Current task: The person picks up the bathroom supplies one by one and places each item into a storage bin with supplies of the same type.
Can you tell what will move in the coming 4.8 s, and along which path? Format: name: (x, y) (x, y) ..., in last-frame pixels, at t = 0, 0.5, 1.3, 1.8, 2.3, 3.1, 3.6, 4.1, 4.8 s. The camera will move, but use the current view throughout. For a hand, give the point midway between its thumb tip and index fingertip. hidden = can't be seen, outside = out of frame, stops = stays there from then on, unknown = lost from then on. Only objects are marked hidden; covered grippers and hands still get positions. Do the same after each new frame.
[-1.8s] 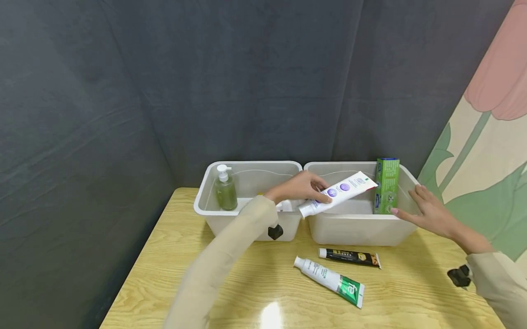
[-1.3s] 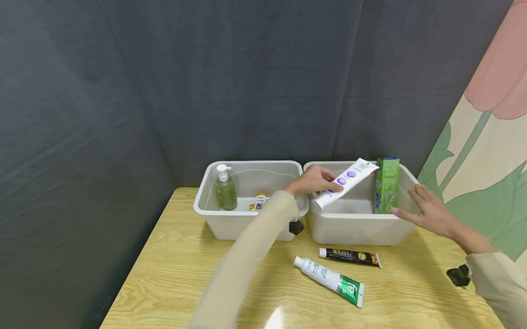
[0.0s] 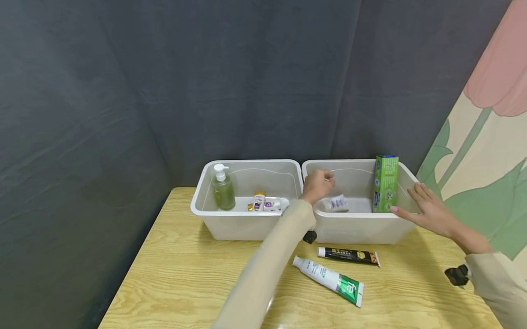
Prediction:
left hand: (341, 179) (342, 179) (346, 180) (349, 179) (350, 181) (349, 191) (345, 197) (346, 211) (343, 235)

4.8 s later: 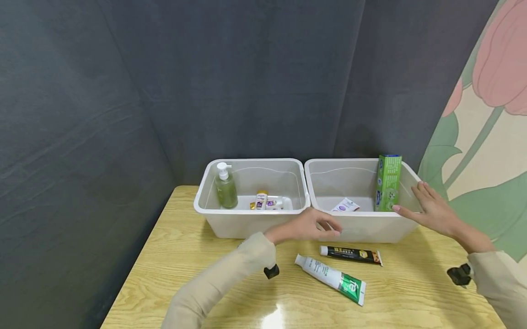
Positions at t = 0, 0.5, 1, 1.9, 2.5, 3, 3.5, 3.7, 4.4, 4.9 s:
white and green toothpaste tube: (333, 278) (333, 278) (333, 278) (333, 277) (333, 277) (331, 275) (334, 266) (335, 264) (344, 255) (351, 239)
left hand: (346, 234) (341, 244) (335, 256) (329, 271) (328, 277) (327, 273) (331, 264) (331, 262) (338, 255) (343, 241)

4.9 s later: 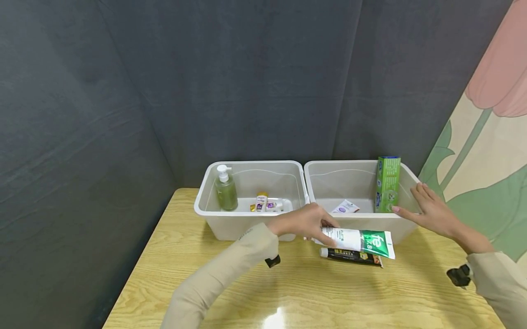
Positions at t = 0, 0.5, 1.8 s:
white and green toothpaste tube: (351, 239) (357, 218) (362, 186)
left hand: (344, 241) (347, 220) (357, 191)

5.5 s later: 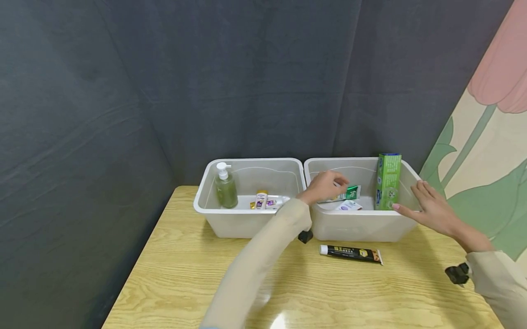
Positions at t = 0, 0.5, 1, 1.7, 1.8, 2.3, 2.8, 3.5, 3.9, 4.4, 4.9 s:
left hand: (354, 185) (357, 188) (358, 190) (359, 195) (360, 196) (360, 209) (359, 217) (359, 237) (354, 244) (348, 249) (343, 249)

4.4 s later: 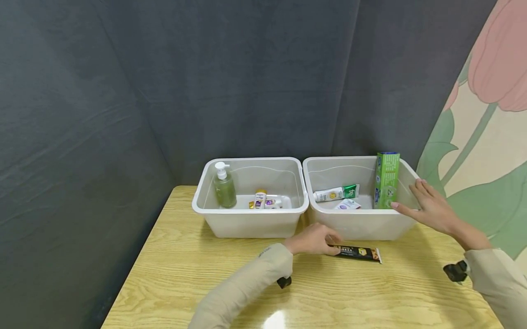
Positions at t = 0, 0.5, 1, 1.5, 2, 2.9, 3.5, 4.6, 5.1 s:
black toothpaste tube: (351, 252) (351, 252) (350, 254) (351, 256) (350, 256) (351, 260) (353, 255) (362, 253) (367, 248)
left hand: (347, 248) (342, 248) (342, 253) (345, 258) (344, 259) (343, 259) (343, 254) (349, 248) (352, 244)

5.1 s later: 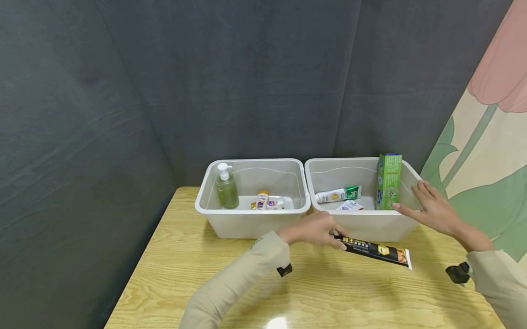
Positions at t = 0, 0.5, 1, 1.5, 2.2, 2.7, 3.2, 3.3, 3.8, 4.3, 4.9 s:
black toothpaste tube: (369, 249) (370, 242) (372, 223) (365, 200) (359, 180) (353, 182) (351, 188) (351, 189) (347, 193) (345, 199) (344, 204)
left hand: (354, 244) (354, 238) (354, 221) (350, 203) (353, 188) (351, 190) (350, 194) (349, 196) (342, 196) stops

